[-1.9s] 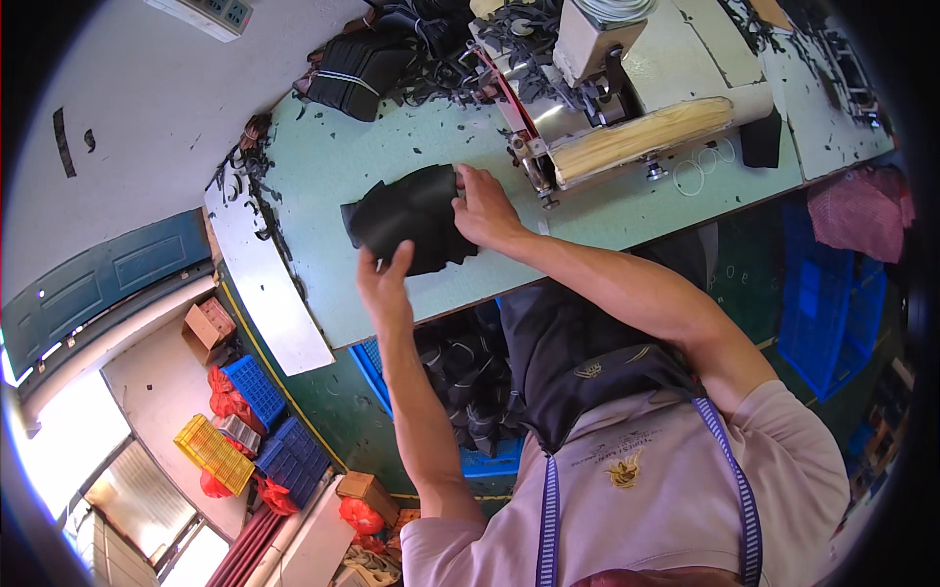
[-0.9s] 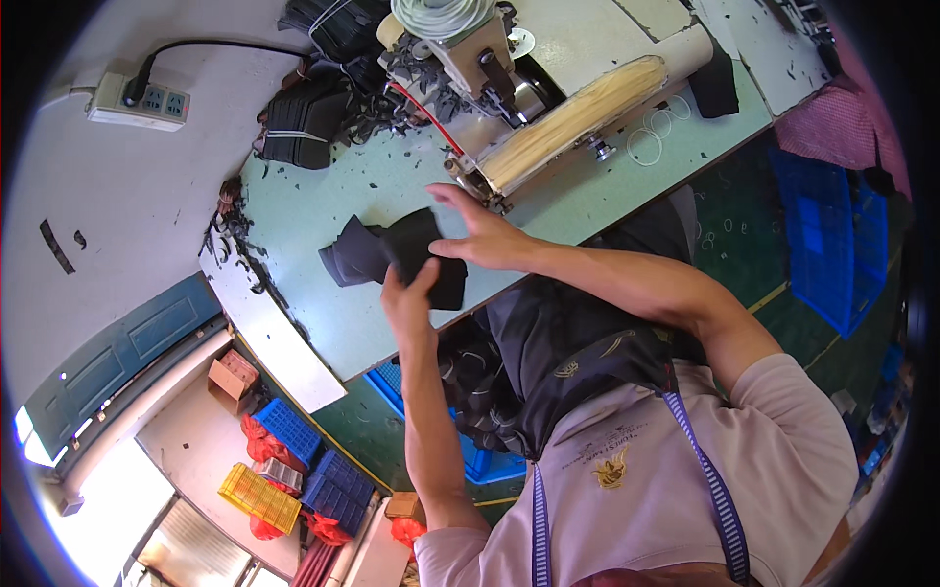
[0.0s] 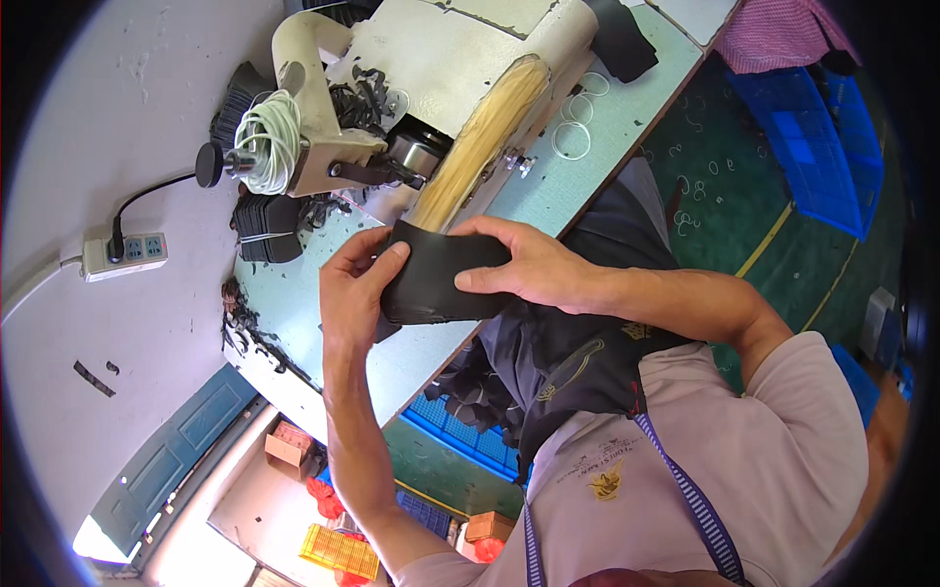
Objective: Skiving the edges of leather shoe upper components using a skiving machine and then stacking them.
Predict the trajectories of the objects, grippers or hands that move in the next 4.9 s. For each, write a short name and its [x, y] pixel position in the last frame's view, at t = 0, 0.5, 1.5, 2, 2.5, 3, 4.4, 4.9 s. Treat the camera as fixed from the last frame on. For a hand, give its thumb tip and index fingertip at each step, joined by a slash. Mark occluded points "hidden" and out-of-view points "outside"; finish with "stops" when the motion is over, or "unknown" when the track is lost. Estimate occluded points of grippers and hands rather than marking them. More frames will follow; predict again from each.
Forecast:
stack of black leather pieces: [441, 276] [438, 242] [445, 225] [446, 222] [454, 211] [457, 212] [471, 204] [487, 192]
left hand: [401, 248]/[396, 229] [398, 200]/[392, 211] [389, 217]/[385, 215] [386, 216]/[381, 213] [397, 208]/[391, 206] [391, 215]/[386, 215] [395, 211]/[387, 201] [418, 223]/[402, 205]
right hand: [457, 284]/[446, 253] [467, 222]/[453, 216] [477, 225]/[467, 193] [480, 222]/[465, 186] [490, 216]/[478, 172] [494, 219]/[477, 179] [511, 225]/[487, 186] [514, 233]/[489, 187]

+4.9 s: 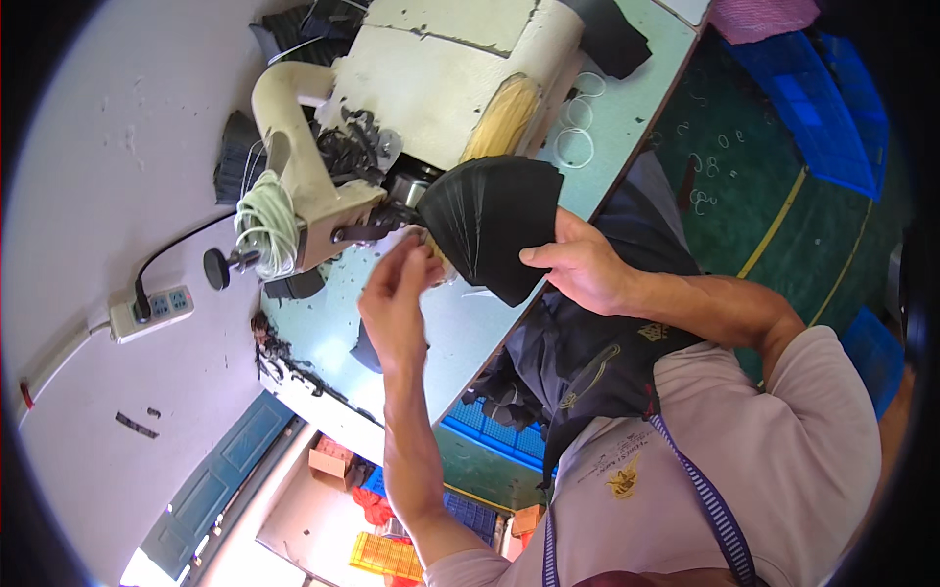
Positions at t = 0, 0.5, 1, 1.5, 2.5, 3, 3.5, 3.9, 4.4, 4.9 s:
stack of black leather pieces: [492, 220] [572, 405] [454, 289] [460, 249] [462, 242] [461, 235] [470, 222] [473, 215] [473, 210] [465, 204]
left hand: [429, 257]/[411, 239] [560, 430]/[541, 372] [406, 282]/[409, 262] [413, 260]/[418, 247] [412, 265]/[408, 250] [417, 261]/[411, 251] [414, 265]/[414, 253] [414, 260]/[411, 245] [417, 262]/[415, 255] [414, 247]/[409, 246]
right hand: [523, 259]/[494, 213] [585, 406]/[549, 373] [476, 266]/[469, 250] [490, 222]/[486, 218] [505, 223]/[507, 194] [507, 218]/[508, 186] [517, 204]/[517, 173] [525, 197]/[524, 166] [518, 197]/[516, 164] [523, 192]/[521, 155]

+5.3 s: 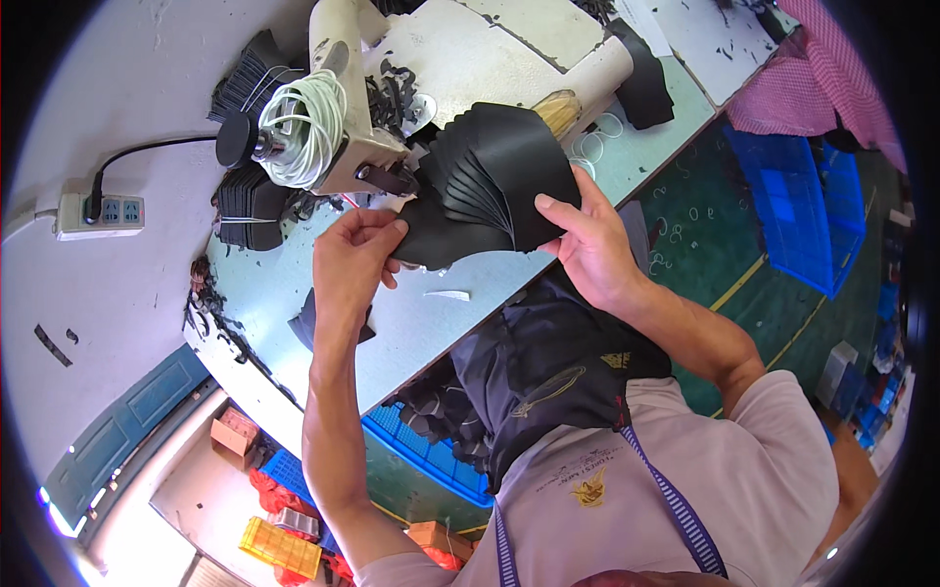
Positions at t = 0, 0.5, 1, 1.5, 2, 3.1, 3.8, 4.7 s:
stack of black leather pieces: [489, 183] [507, 261] [540, 402] [416, 268] [416, 256] [418, 250] [421, 248] [430, 236]
left hand: [407, 223]/[399, 217] [508, 309]/[475, 262] [514, 404]/[507, 358] [406, 243]/[398, 250] [402, 232]/[400, 239] [397, 226]/[390, 234] [406, 222]/[403, 224] [406, 224]/[394, 216]
right hand: [548, 194]/[543, 161] [526, 314]/[521, 241] [540, 410]/[505, 363] [477, 205]/[486, 188] [488, 171]/[438, 131] [517, 137]/[479, 132] [545, 128]/[505, 133] [528, 142]/[477, 148]

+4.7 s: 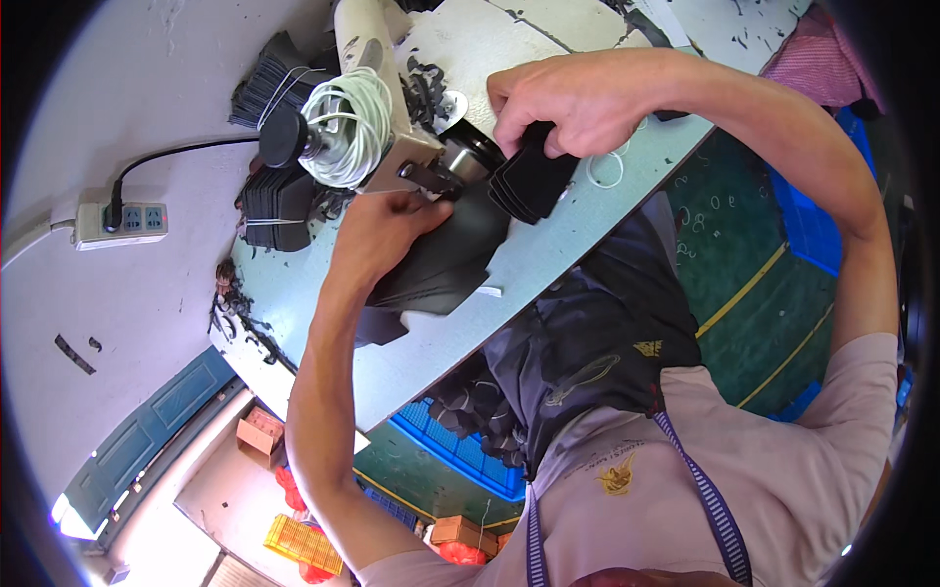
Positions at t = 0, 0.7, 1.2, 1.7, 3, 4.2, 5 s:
stack of black leather pieces: [463, 235] [474, 217] [475, 220] [490, 199] [514, 186] [528, 80] [547, 51]
stack of black leather pieces: [379, 326] [379, 326] [379, 326] [379, 326] [379, 326] [379, 326] [355, 285]
left hand: [437, 224]/[424, 216] [433, 233]/[425, 229] [423, 238]/[424, 235] [438, 241]/[435, 227] [439, 218]/[425, 209] [381, 320]/[384, 324] [371, 287]/[322, 287]
right hand: [555, 139]/[505, 146] [545, 139]/[501, 129] [564, 153]/[519, 154] [546, 146]/[511, 131] [567, 148]/[512, 139] [557, 74]/[507, 35] [486, 342]/[468, 317]

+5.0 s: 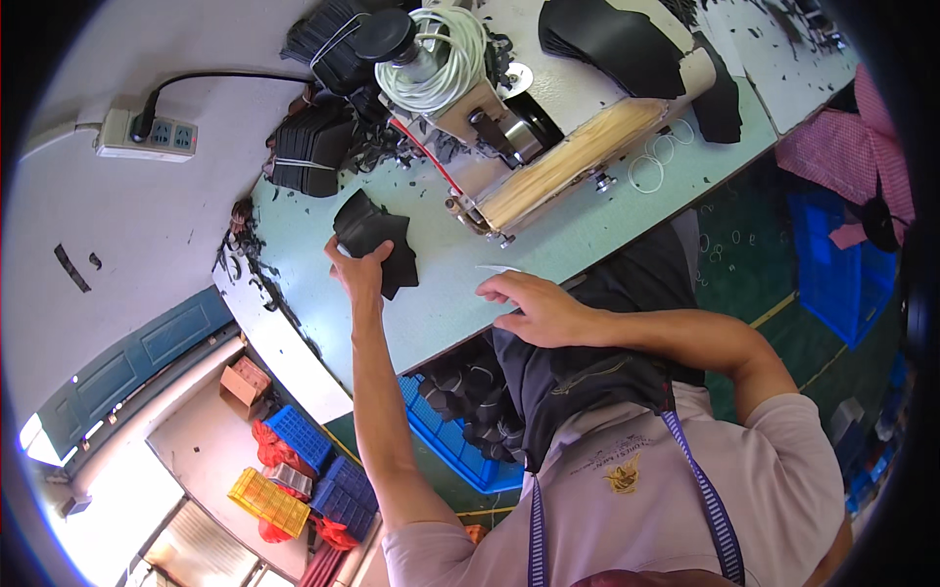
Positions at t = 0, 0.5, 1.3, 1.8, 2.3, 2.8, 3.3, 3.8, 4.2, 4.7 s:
stack of black leather pieces: [376, 242] [397, 259] [571, 368] [690, 272] [644, 222] [624, 195] [645, 193] [639, 187] [637, 183] [650, 180]
left hand: [388, 250]/[337, 243] [412, 275]/[381, 255] [525, 406]/[510, 292] [469, 234]/[474, 187] [464, 190]/[457, 196] [473, 178]/[461, 176] [471, 192]/[463, 178] [479, 180]/[465, 176] stops
right hand: [498, 324]/[485, 295] [478, 309]/[467, 266] [555, 405]/[529, 390] [529, 275]/[520, 244] [522, 231]/[506, 215] [555, 211]/[539, 191] [560, 213]/[546, 183] [567, 213]/[555, 184] [574, 212]/[559, 184] [581, 220]/[572, 178]

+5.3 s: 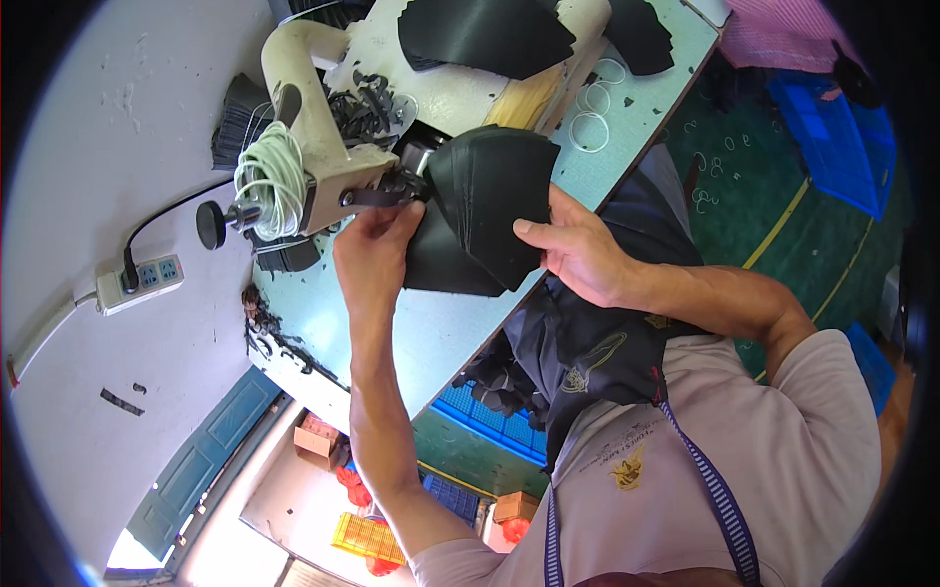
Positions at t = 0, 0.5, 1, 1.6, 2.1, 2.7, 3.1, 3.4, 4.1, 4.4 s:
stack of black leather pieces: [479, 208] [490, 196] [582, 395] [468, 253] [473, 226] [473, 206] [475, 200] [473, 207] [478, 181] [483, 177]
left hand: [413, 213]/[401, 210] [423, 215]/[413, 205] [550, 409]/[545, 362] [423, 243]/[418, 234] [415, 233]/[420, 225] [421, 226]/[416, 223] [414, 214]/[412, 214] [416, 240]/[412, 232] [417, 210]/[412, 208] [417, 214]/[412, 214]
right hand: [519, 220]/[499, 177] [525, 218]/[503, 174] [585, 391]/[549, 348] [500, 234]/[491, 215] [510, 205]/[505, 179] [517, 193]/[518, 159] [523, 185]/[521, 152] [519, 194]/[520, 163] [525, 171]/[525, 138] [529, 170]/[532, 136]

